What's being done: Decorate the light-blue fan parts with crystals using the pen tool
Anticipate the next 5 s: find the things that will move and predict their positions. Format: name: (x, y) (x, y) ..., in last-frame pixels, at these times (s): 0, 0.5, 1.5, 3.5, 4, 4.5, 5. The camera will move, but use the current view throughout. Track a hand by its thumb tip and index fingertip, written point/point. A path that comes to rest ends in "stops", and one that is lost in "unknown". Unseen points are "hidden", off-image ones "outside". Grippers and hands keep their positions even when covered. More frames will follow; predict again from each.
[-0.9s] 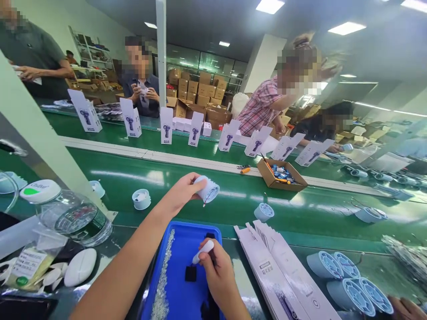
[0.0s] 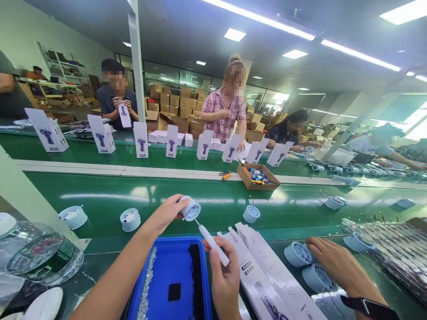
white pen tool: (213, 244) (219, 243) (221, 244) hidden hidden (196, 246) (183, 254)
light-blue round fan part: (190, 209) (199, 212) (198, 211) hidden hidden (169, 214) (169, 211)
left hand: (193, 197)/(191, 203) (202, 204)/(195, 208) (202, 204)/(195, 209) unknown

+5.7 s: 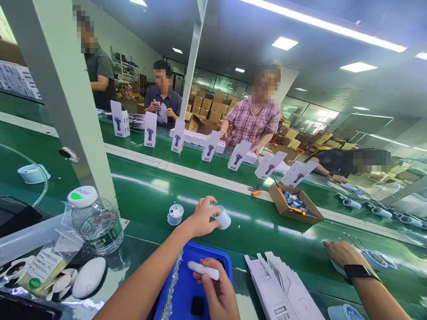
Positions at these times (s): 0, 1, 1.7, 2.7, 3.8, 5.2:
white pen tool: (203, 270) (219, 272) (231, 271) (230, 273) (208, 284) (202, 298)
light-blue round fan part: (222, 218) (200, 193) (203, 194) (202, 196) (203, 201) (206, 201)
left hand: (220, 226)/(218, 222) (202, 192)/(194, 194) (204, 192)/(197, 194) (204, 192)/(198, 194) (206, 188)/(199, 191) (211, 191)/(201, 194)
right hand: (208, 273)/(203, 262) (221, 271)/(216, 263) (234, 266)/(227, 263) (230, 271)/(227, 271) (206, 272)/(209, 287) (200, 301)/(199, 308)

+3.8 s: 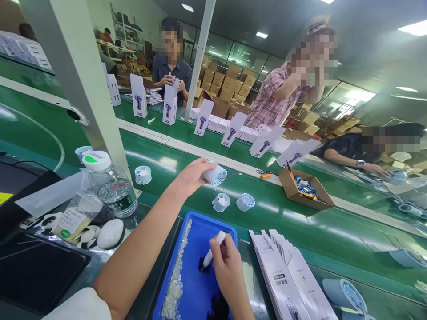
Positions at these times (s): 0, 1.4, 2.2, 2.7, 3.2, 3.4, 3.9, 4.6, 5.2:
white pen tool: (213, 249) (209, 259) (267, 238) (259, 238) (254, 228) (283, 243) (276, 234) (226, 244) (225, 245)
light-blue round fan part: (215, 174) (217, 175) (248, 199) (249, 202) (257, 201) (244, 185) (272, 200) (248, 204) (248, 204)
light-blue round fan part: (221, 203) (221, 203) (221, 203) (221, 203) (221, 203) (221, 203) (221, 203) (205, 162) (204, 166)
left hand: (217, 163)/(209, 166) (222, 167)/(211, 170) (258, 193)/(248, 194) (258, 189)/(242, 189) (269, 193)/(243, 182) (247, 196)/(239, 182) (268, 201)/(264, 198) (201, 154)/(189, 157) (204, 157)/(192, 162)
right hand: (212, 239)/(214, 251) (207, 261)/(205, 266) (272, 245)/(265, 235) (285, 254)/(275, 245) outside outside (282, 247)/(269, 230) (224, 239)/(222, 248) (222, 240)/(221, 249)

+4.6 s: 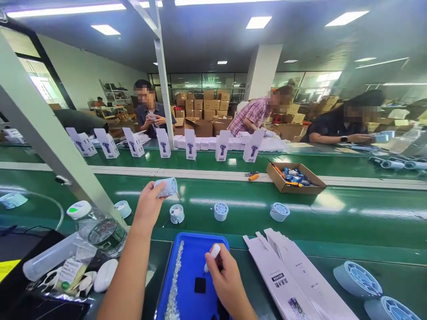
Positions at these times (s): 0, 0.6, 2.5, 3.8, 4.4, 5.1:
white pen tool: (212, 257) (212, 259) (231, 245) (213, 253) (215, 262) (196, 260)
light-blue round fan part: (167, 188) (173, 190) (210, 214) (197, 215) (218, 221) (181, 228)
light-blue round fan part: (177, 213) (177, 213) (177, 213) (177, 213) (177, 213) (182, 197)
left hand: (166, 181)/(160, 186) (170, 183)/(163, 190) (216, 212)/(209, 212) (200, 213)/(194, 211) (222, 229)/(223, 219) (180, 193)/(180, 193)
right hand: (208, 252)/(210, 262) (207, 254)/(210, 264) (231, 245)/(230, 239) (215, 258)/(209, 249) (219, 255)/(217, 252) (199, 256)/(197, 255)

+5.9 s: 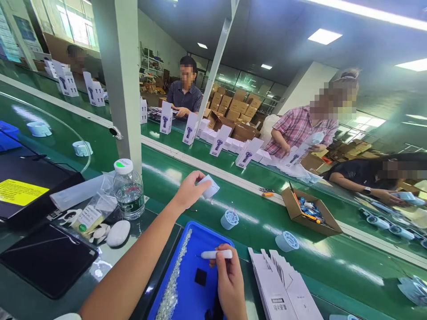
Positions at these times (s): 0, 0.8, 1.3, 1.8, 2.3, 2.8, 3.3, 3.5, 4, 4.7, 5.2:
white pen tool: (216, 254) (237, 258) (231, 259) (247, 250) (248, 250) (232, 253) (232, 251) (232, 251) (212, 247) (221, 255) (235, 257)
light-blue round fan part: (209, 187) (209, 189) (209, 188) (224, 203) (238, 217) (247, 231) (221, 196) (202, 204) (221, 213) (253, 227) (253, 227)
light-blue round fan part: (192, 197) (192, 197) (192, 197) (192, 197) (192, 197) (192, 197) (192, 197) (192, 197) (246, 203) (219, 182) (217, 183)
right hand: (221, 251)/(217, 250) (238, 253)/(236, 258) (230, 257)/(227, 257) (248, 258)/(250, 250) (268, 247)/(265, 239) (292, 242)/(278, 238) unknown

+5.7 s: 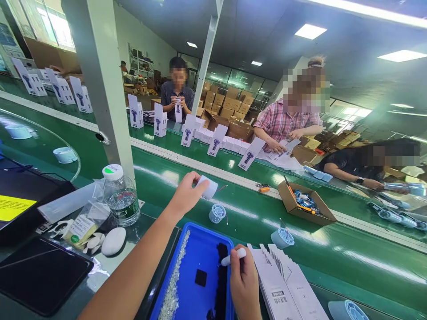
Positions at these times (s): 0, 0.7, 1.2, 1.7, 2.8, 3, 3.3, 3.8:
white pen tool: (234, 257) (236, 258) (232, 259) (236, 259) (239, 256) (242, 248) (242, 248) (228, 245)
light-blue round fan part: (207, 188) (209, 192) (210, 195) (210, 196) (215, 207) (221, 211) (225, 212) (237, 225)
left hand: (207, 180)/(202, 186) (214, 187)/(207, 190) (217, 190)/(207, 192) (217, 192)/(207, 193) (223, 200)/(215, 201) (229, 202)/(219, 204) (233, 208)/(221, 207) (241, 204)/(227, 218)
right hand: (234, 250)/(231, 259) (239, 251)/(235, 256) (232, 253)/(229, 259) (236, 254)/(233, 256) (242, 261)/(240, 254) (247, 254)/(244, 245) (245, 253)/(242, 244) (227, 253)/(216, 250)

